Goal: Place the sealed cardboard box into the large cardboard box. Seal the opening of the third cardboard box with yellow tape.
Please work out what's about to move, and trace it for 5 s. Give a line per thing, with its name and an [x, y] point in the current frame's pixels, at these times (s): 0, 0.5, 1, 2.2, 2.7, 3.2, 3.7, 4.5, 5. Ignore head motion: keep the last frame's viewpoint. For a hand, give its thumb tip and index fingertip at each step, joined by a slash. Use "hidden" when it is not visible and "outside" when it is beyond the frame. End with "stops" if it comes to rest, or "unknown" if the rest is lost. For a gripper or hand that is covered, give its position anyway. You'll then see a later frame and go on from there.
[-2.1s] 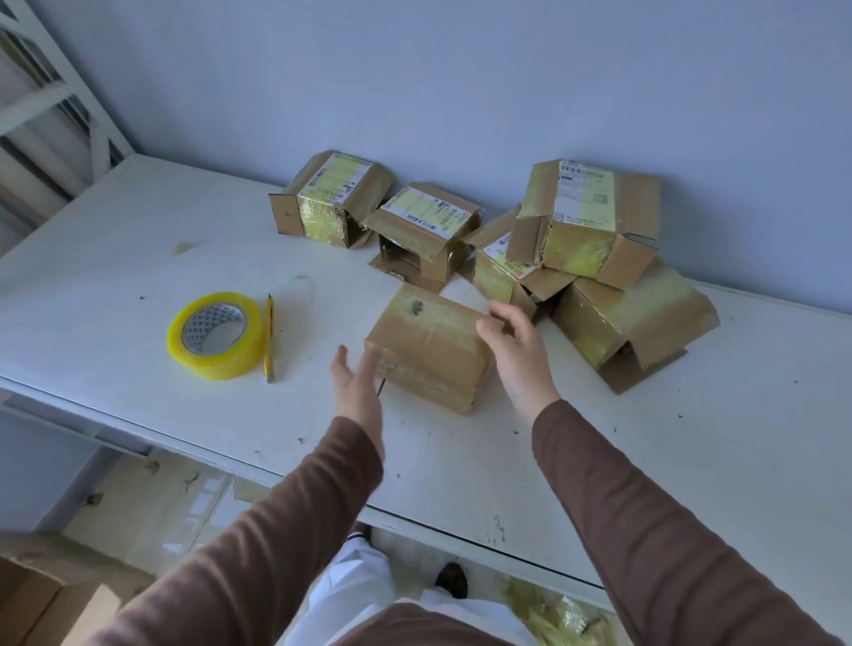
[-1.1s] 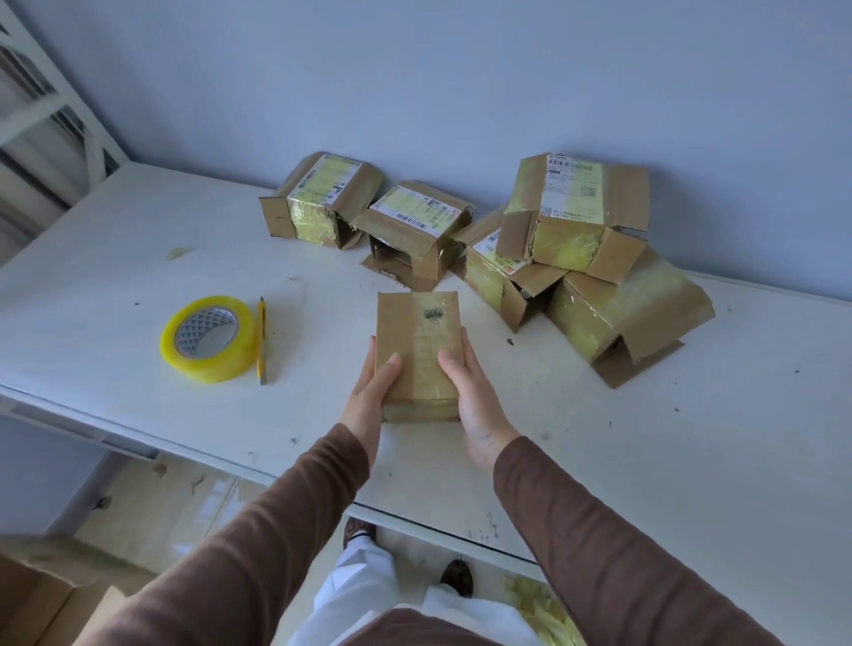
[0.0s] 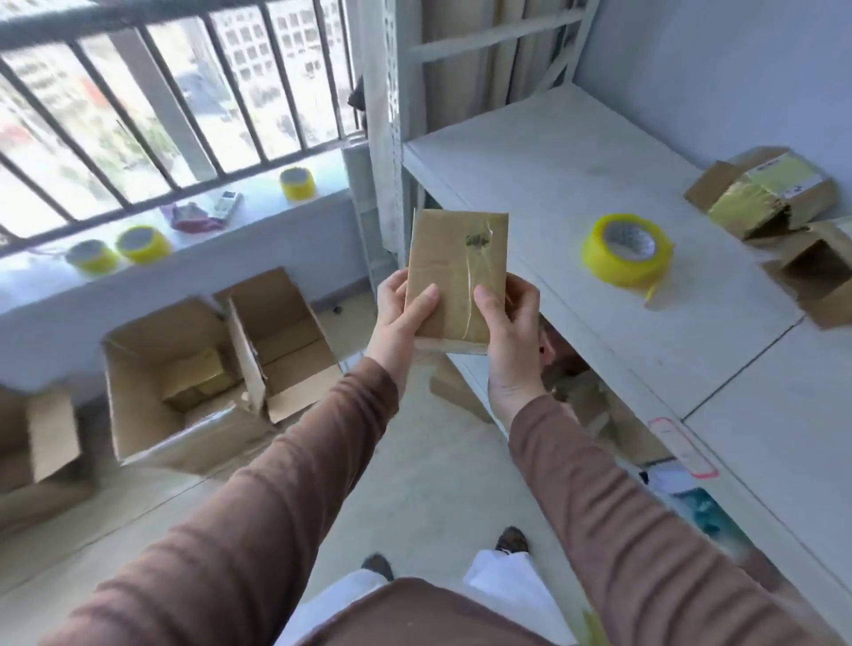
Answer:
small sealed cardboard box: [458, 277] [296, 273] [253, 280] [267, 336] [261, 343] [247, 311] hidden hidden hidden
left hand: [436, 290]/[419, 273] [285, 290]/[277, 284] [247, 290]/[237, 306] [262, 343]/[271, 352] [267, 350]/[274, 361] [261, 302]/[267, 316] [262, 175]/[272, 187] [590, 141]/[603, 149] outside
right hand: [478, 286]/[495, 276] [314, 278]/[325, 267] [266, 283]/[276, 281] [276, 338]/[281, 336] [277, 348]/[278, 346] [274, 298]/[283, 298] [295, 170]/[306, 172] [663, 170]/[669, 172] outside

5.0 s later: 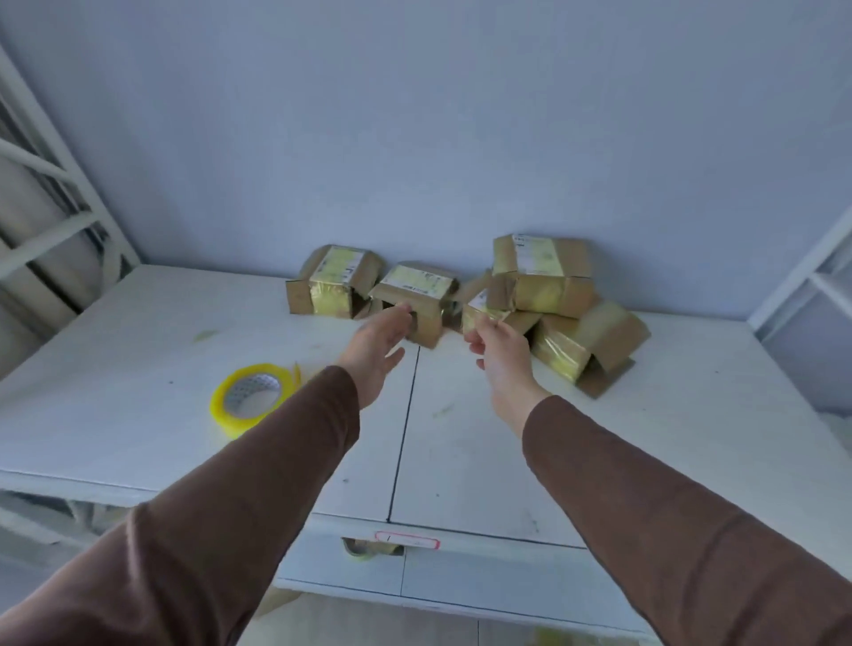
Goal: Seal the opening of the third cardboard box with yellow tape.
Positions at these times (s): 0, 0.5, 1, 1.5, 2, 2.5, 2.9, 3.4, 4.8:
small open-flapped cardboard box with label: [415, 298] [415, 298] [416, 307] [410, 331] [421, 329] [422, 361] [417, 359] [422, 356] [359, 334]
left hand: [410, 311]/[415, 308] [384, 291]/[382, 290] [385, 289]/[377, 291] [386, 316]/[368, 307] [414, 375]/[437, 332] [381, 361]/[380, 366] [381, 365]/[373, 349] [389, 350]/[392, 348] [354, 357]/[351, 350]
right hand: [481, 317]/[471, 336] [449, 313]/[458, 284] [441, 294]/[437, 288] [439, 314]/[438, 305] [464, 309]/[433, 330] [459, 350]/[467, 360] [453, 358]/[455, 358] [450, 342]/[470, 340] [377, 347]/[378, 337]

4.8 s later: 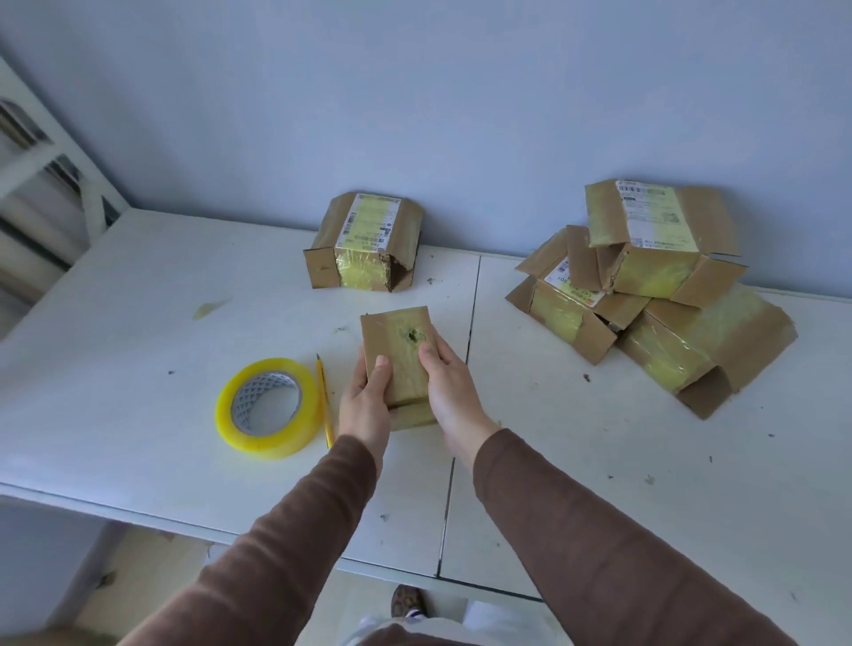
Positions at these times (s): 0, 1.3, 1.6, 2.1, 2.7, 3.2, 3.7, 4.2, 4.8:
small open-flapped cardboard box with label: [401, 364] [308, 436] [308, 436] [308, 436] [308, 436] [405, 375] [403, 366] [400, 348] [381, 349]
yellow tape roll: [270, 406] [265, 423] [282, 449] [274, 448] [404, 418] [466, 479] [461, 461] [409, 443] [403, 442]
yellow utility knife: [325, 401] [257, 369] [234, 393] [278, 318] [425, 360] [489, 406] [464, 379] [452, 382] [412, 348]
left hand: [389, 359]/[384, 343] [285, 395]/[270, 361] [287, 395]/[289, 389] [274, 394]/[266, 398] [366, 308]/[359, 327] [397, 291]/[392, 303] [379, 303]/[400, 305] [398, 277]/[394, 266] [406, 398]/[406, 402]
right hand: [419, 344]/[418, 326] [283, 372]/[286, 373] [285, 378]/[289, 373] [298, 309]/[315, 327] [403, 343]/[372, 328] [436, 426]/[444, 400] [423, 411]/[431, 409] [423, 374]/[413, 375] [407, 353]/[402, 322]

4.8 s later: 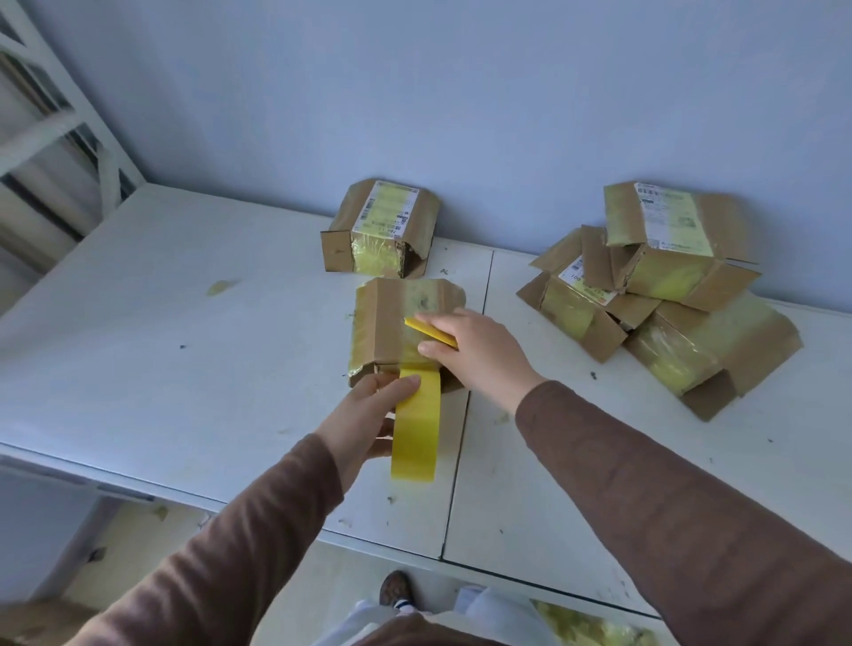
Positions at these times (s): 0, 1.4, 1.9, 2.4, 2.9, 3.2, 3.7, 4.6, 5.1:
yellow tape roll: [415, 425] [404, 465] [368, 479] [352, 458] [288, 450] [259, 461] [256, 415] [235, 404] [235, 404]
yellow utility knife: [433, 332] [479, 390] [437, 358] [442, 323] [325, 356] [294, 349] [308, 371] [300, 404] [296, 421]
left hand: [422, 381]/[419, 387] [408, 403]/[417, 408] [409, 415]/[406, 423] [388, 415]/[393, 401] [315, 396]/[331, 375] [282, 402]/[300, 382] [271, 399]/[240, 311] [360, 360]/[353, 309] [402, 374]/[409, 318]
right hand: [423, 339]/[418, 308] [482, 378]/[489, 383] [471, 357]/[421, 329] [451, 338]/[442, 339] [319, 365]/[316, 325] [265, 409]/[289, 314] [303, 358]/[302, 360] [435, 360]/[432, 349] [434, 372]/[422, 347]

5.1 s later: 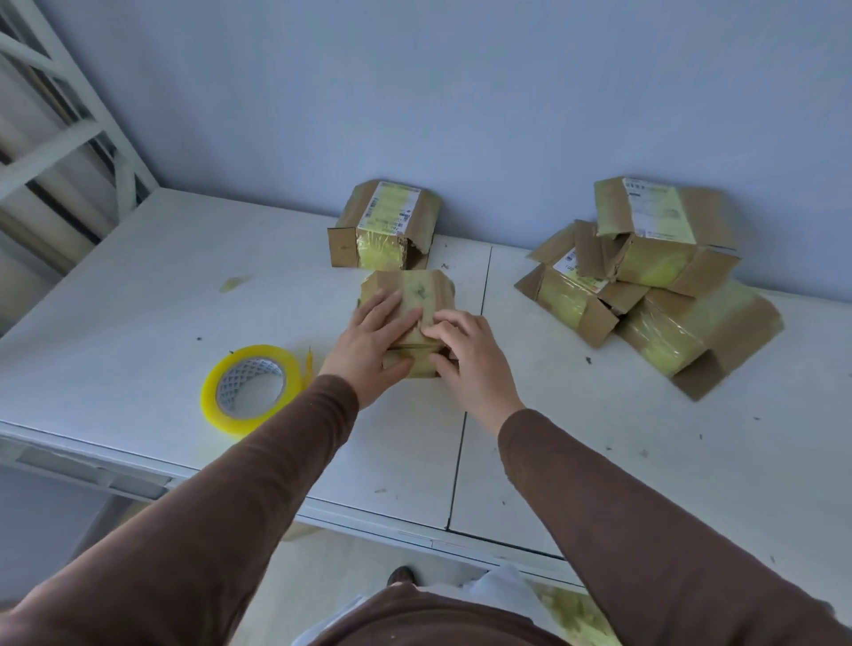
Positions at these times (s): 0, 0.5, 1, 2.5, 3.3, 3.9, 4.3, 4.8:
small open-flapped cardboard box with label: [410, 320] [423, 342] [412, 341] [418, 319] [396, 319] stops
yellow tape roll: [252, 389] [252, 389] [252, 389] [252, 389] [252, 389] [250, 381] [296, 398] [314, 402]
yellow utility knife: [309, 368] [309, 368] [309, 368] [309, 368] [309, 368] [309, 368] [289, 336] [276, 279]
left hand: [408, 360]/[414, 307] [429, 326]/[432, 316] [383, 313]/[392, 329] [425, 324]/[388, 297] [381, 334]/[363, 318] [310, 396]/[296, 346] [304, 365]/[300, 344] [312, 360]/[309, 354]
right hand: [437, 357]/[426, 333] [451, 324]/[440, 321] [449, 323]/[480, 314] [450, 334]/[440, 321] [417, 327]/[428, 293] [323, 406]/[322, 384] [294, 343]/[312, 351] [289, 290]/[285, 276]

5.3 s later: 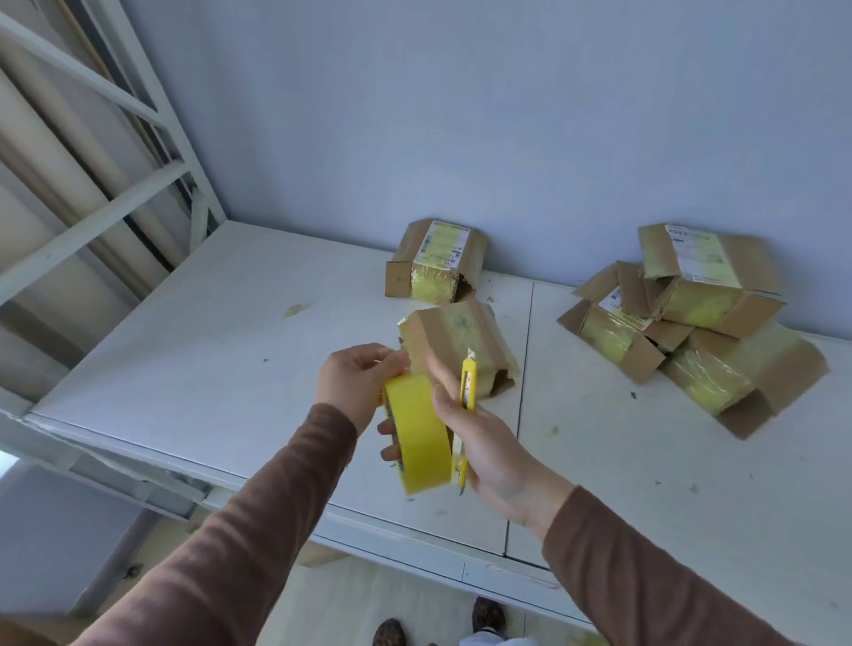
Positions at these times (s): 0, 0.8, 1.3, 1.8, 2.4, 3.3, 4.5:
small open-flapped cardboard box with label: [459, 345] [458, 355] [460, 354] [410, 346] [421, 337] [404, 348] [420, 339]
yellow tape roll: [418, 432] [522, 440] [518, 425] [473, 295] [454, 277] [473, 356] [440, 436]
yellow utility knife: [466, 413] [521, 383] [522, 374] [509, 274] [495, 290] [514, 356] [463, 439]
left hand: [405, 357]/[404, 372] [461, 293]/[448, 299] [444, 300]/[449, 316] [386, 333]/[388, 342] [432, 342]/[419, 284] [399, 316]/[392, 320] [470, 336]/[452, 293]
right hand: [429, 384]/[421, 349] [496, 401]/[490, 386] [487, 391]/[493, 388] [474, 264]/[463, 235] [459, 276]/[469, 236] [481, 339]/[473, 308] [438, 409]/[425, 419]

